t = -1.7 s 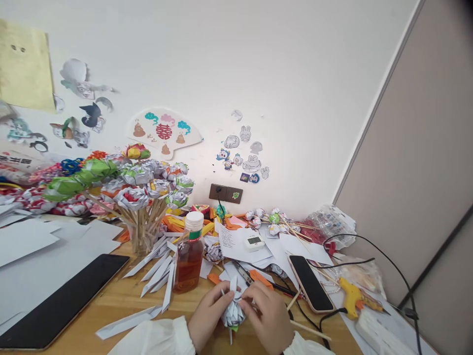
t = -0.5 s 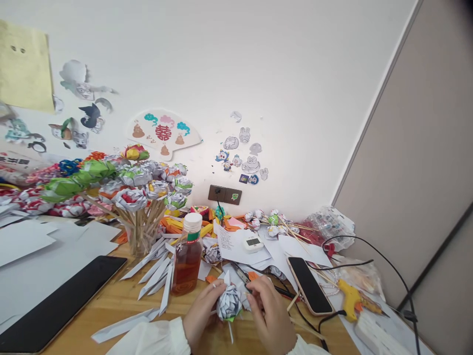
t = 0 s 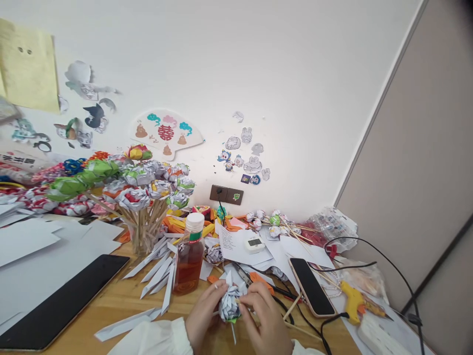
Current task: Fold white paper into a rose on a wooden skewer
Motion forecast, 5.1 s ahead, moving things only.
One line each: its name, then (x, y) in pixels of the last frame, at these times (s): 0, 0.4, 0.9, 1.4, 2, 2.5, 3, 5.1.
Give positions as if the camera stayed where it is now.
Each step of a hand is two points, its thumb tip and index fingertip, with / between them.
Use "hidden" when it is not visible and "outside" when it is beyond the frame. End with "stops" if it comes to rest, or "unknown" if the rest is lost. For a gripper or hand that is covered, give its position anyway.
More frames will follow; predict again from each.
right hand: (245, 305)/(239, 305) (242, 307)/(240, 309) (244, 303)/(242, 317) (241, 298)/(242, 310) (242, 307)/(238, 309) (243, 310)/(235, 304) (244, 307)/(235, 303) unknown

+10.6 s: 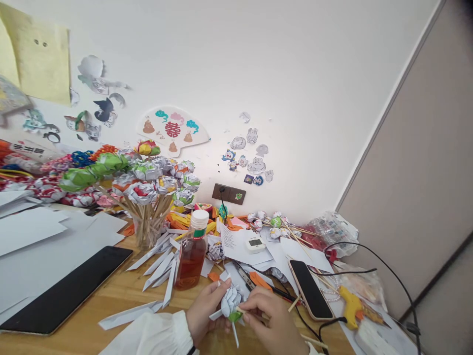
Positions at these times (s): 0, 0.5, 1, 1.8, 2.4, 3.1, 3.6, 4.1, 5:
white paper rose with green accents: (231, 303) (233, 296) (235, 294) (235, 296) (238, 295) (238, 303) (237, 301) (235, 303) (235, 292)
wooden skewer: (290, 331) (286, 329) (286, 322) (281, 317) (282, 324) (280, 324) (277, 322) (276, 323) hidden
left hand: (235, 277)/(233, 295) (235, 275)/(233, 287) (233, 278)/(237, 273) (234, 286)/(235, 279) (235, 286)/(234, 280) (234, 283)/(233, 288) (233, 283)/(234, 283) (234, 284)/(236, 283) (228, 278)/(229, 278)
right hand: (245, 313)/(240, 312) (246, 314)/(236, 310) (257, 297)/(248, 289) (261, 290)/(254, 285) (255, 293)/(249, 295) (253, 294)/(247, 297) (253, 297)/(245, 296) (251, 300)/(245, 300) (252, 300)/(245, 293)

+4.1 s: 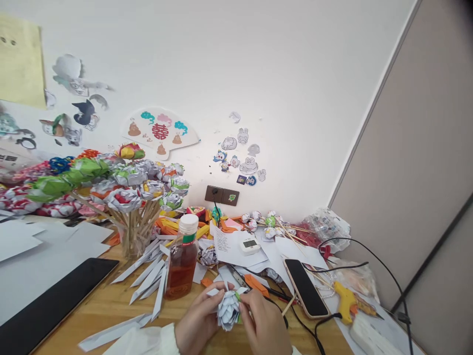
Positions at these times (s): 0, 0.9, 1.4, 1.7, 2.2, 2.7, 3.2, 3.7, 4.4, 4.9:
white paper rose with green accents: (228, 310) (228, 298) (233, 303) (233, 303) (230, 297) (230, 289) (230, 296) (235, 316) (233, 339) (231, 349)
left hand: (226, 290)/(229, 288) (220, 284)/(221, 284) (224, 306)/(230, 278) (225, 306)/(233, 285) (219, 300)/(228, 278) (232, 301)/(228, 275) (234, 312)/(233, 284) (233, 345)/(239, 295) (238, 312)/(230, 312) (229, 321)/(231, 326)
right hand: (244, 305)/(239, 305) (245, 305)/(238, 298) (251, 298)/(242, 291) (248, 298)/(240, 295) (257, 289)/(252, 283) (252, 299)/(243, 284) (248, 289)/(240, 282) (243, 296)/(244, 291) (234, 314)/(241, 306) (237, 327)/(238, 318)

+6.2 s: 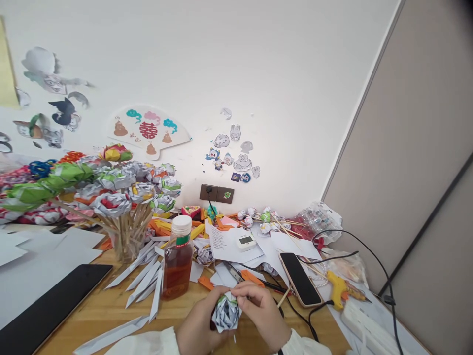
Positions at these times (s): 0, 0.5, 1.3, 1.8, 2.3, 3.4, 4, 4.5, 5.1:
white paper rose with green accents: (226, 313) (224, 305) (223, 306) (223, 306) (236, 318) (230, 346) (233, 317) (230, 314) (225, 307)
left hand: (230, 332)/(237, 293) (227, 324)/(234, 289) (232, 316)/(231, 289) (227, 318)/(230, 291) (230, 300)/(231, 309) (236, 323)/(224, 326) outside/(236, 291) (227, 334)/(236, 294) (222, 319)/(235, 287)
right hand: (238, 297)/(231, 294) (241, 293)/(232, 283) (242, 292)/(234, 294) (239, 292)/(236, 299) (239, 294)/(238, 295) (227, 322)/(233, 317) (236, 293)/(239, 295) (241, 290)/(233, 292) (239, 298)/(236, 279)

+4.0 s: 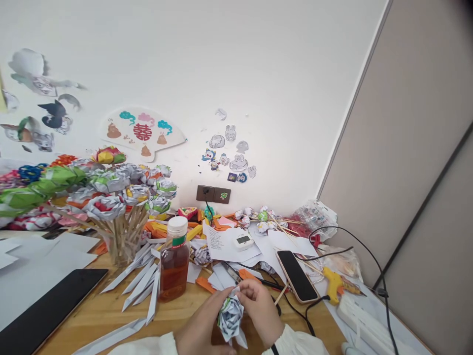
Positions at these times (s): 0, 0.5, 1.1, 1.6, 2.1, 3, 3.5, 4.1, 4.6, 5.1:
white paper rose with green accents: (231, 317) (227, 313) (223, 307) (223, 304) (222, 303) (222, 312) (226, 317) (223, 334) (224, 345) (228, 316)
left hand: (223, 354)/(234, 290) (224, 334)/(234, 293) (219, 319)/(232, 286) (219, 317)/(229, 286) (220, 313)/(229, 286) (222, 327)/(228, 296) (224, 300)/(234, 294) (227, 306)/(226, 308) (226, 323)/(221, 325) (224, 343)/(232, 294)
right hand: (233, 293)/(236, 294) (238, 289)/(230, 291) (236, 297)/(232, 279) (233, 306)/(230, 281) (235, 301)/(232, 280) (230, 297)/(229, 299) (231, 298)/(231, 301) (226, 308)/(233, 309) (226, 325)/(227, 316) (231, 297)/(238, 299)

